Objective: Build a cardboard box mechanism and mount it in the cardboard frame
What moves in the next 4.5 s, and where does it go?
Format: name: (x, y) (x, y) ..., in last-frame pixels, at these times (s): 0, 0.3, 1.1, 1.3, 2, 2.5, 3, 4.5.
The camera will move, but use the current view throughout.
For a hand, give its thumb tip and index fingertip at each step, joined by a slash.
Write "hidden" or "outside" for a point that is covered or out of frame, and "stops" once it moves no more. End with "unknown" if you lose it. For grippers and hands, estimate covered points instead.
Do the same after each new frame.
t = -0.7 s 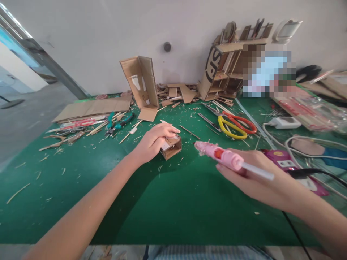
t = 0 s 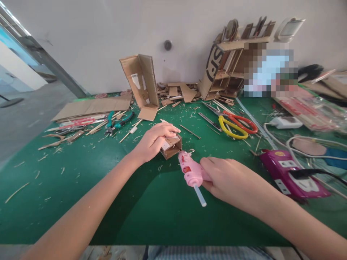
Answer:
small cardboard box: (171, 147) (171, 146) (172, 146) (171, 146) (172, 146) (164, 133) (162, 142) (160, 136)
pink hot glue gun: (192, 171) (190, 172) (184, 181) (180, 186) (179, 185) (192, 183) (193, 182) (213, 125)
left hand: (164, 134)/(175, 139) (164, 134)/(175, 140) (164, 134)/(175, 139) (165, 135)/(175, 139) (165, 135)/(175, 138) (159, 127)/(159, 125) (167, 129)/(157, 135) (153, 117)/(158, 129)
right hand: (206, 175)/(210, 179) (204, 176)/(207, 180) (200, 181)/(202, 186) (199, 185)/(199, 189) (195, 183)/(197, 185) (202, 182)/(197, 179) (199, 179)/(196, 181) (203, 131)/(204, 135)

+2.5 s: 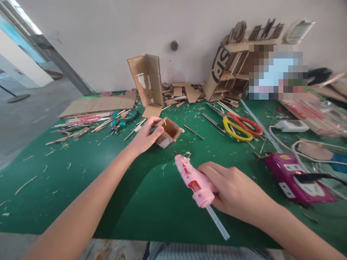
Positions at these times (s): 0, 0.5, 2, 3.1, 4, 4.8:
small cardboard box: (169, 133) (166, 141) (165, 136) (175, 134) (185, 134) (186, 151)
pink hot glue gun: (196, 183) (197, 181) (218, 126) (206, 117) stops
left hand: (164, 126)/(164, 125) (173, 129)/(162, 134) (159, 117)/(162, 129) (171, 136)/(171, 124) (180, 148)/(180, 124) (185, 172)/(188, 133)
right hand: (206, 182)/(201, 179) (203, 179)/(200, 181) (208, 131)/(208, 136) (190, 142)/(185, 130) (194, 152)/(190, 124) (187, 172)/(187, 137)

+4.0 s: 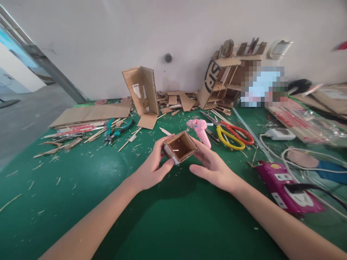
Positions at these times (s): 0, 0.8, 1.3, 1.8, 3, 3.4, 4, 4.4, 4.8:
small cardboard box: (180, 147) (181, 164) (187, 168) (184, 155) (174, 149) (174, 150) (167, 148) (165, 145) (165, 145)
pink hot glue gun: (200, 129) (200, 129) (200, 129) (200, 129) (200, 129) (201, 130) (212, 141) (204, 153) (201, 157)
left hand: (175, 161)/(175, 137) (180, 185)/(183, 146) (181, 173)/(184, 146) (178, 173)/(163, 127) (179, 164)/(172, 138) (179, 164)/(168, 137) (174, 154)/(165, 141) (173, 153)/(163, 140) (170, 154)/(163, 141)
right hand: (189, 166)/(185, 136) (183, 186)/(182, 149) (188, 155)/(179, 154) (185, 173)/(192, 137) (204, 149)/(211, 137) (200, 142)/(202, 135) (198, 149)/(199, 153) (194, 165)/(199, 170) (191, 168)/(203, 175)

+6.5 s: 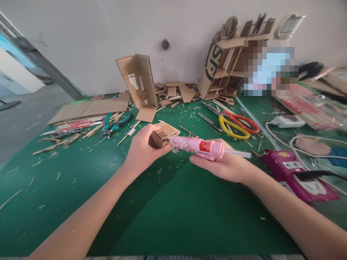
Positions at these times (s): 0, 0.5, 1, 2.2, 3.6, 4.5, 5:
pink hot glue gun: (202, 147) (205, 143) (207, 140) (209, 135) (206, 143) (202, 149) (215, 129)
right hand: (191, 158)/(209, 163) (194, 155)/(204, 161) (196, 154)/(205, 158) (200, 148)/(211, 149) (196, 156)/(194, 154) (194, 163)/(206, 172) (200, 139)/(205, 145)

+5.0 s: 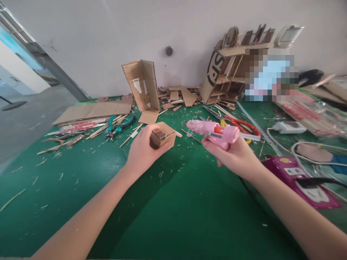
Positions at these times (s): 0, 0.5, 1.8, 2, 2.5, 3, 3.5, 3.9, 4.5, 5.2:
pink hot glue gun: (217, 134) hidden (207, 125) stops
left hand: (169, 143)/(161, 130) (168, 142)/(160, 133) (162, 108)/(165, 112) (175, 109)/(180, 110) (187, 107)/(189, 107) (194, 108)/(196, 108) (200, 104)/(201, 99) (196, 101)/(199, 100) (202, 105)/(203, 101) (200, 90)/(200, 88)

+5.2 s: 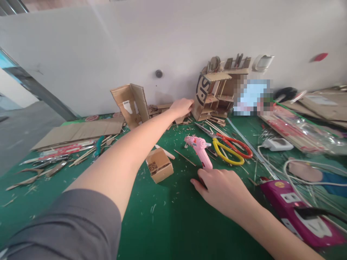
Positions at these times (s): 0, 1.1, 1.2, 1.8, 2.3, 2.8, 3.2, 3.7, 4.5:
small cardboard box: (159, 165) (159, 165) (159, 165) (159, 165) (158, 168) (160, 174) (161, 174) (162, 174) (164, 173)
narrow cardboard strip: hidden (163, 173) (163, 181) (164, 172) (159, 175) (161, 176) (161, 177) (166, 175) (169, 175)
left hand: (191, 109)/(191, 107) (154, 178)/(158, 175) (161, 186)/(161, 183) (145, 181)/(139, 160) (156, 181)/(147, 155) (157, 184)/(155, 163) (157, 184)/(158, 170) (157, 180)/(156, 171) (159, 178)/(156, 172)
right hand: (198, 177)/(206, 185) (177, 188)/(171, 181) (174, 190)/(167, 185) (174, 180)/(171, 183) (164, 178)/(161, 181) (167, 177)/(163, 182) (170, 180)/(164, 181) (171, 176)/(171, 158) (170, 180)/(166, 162)

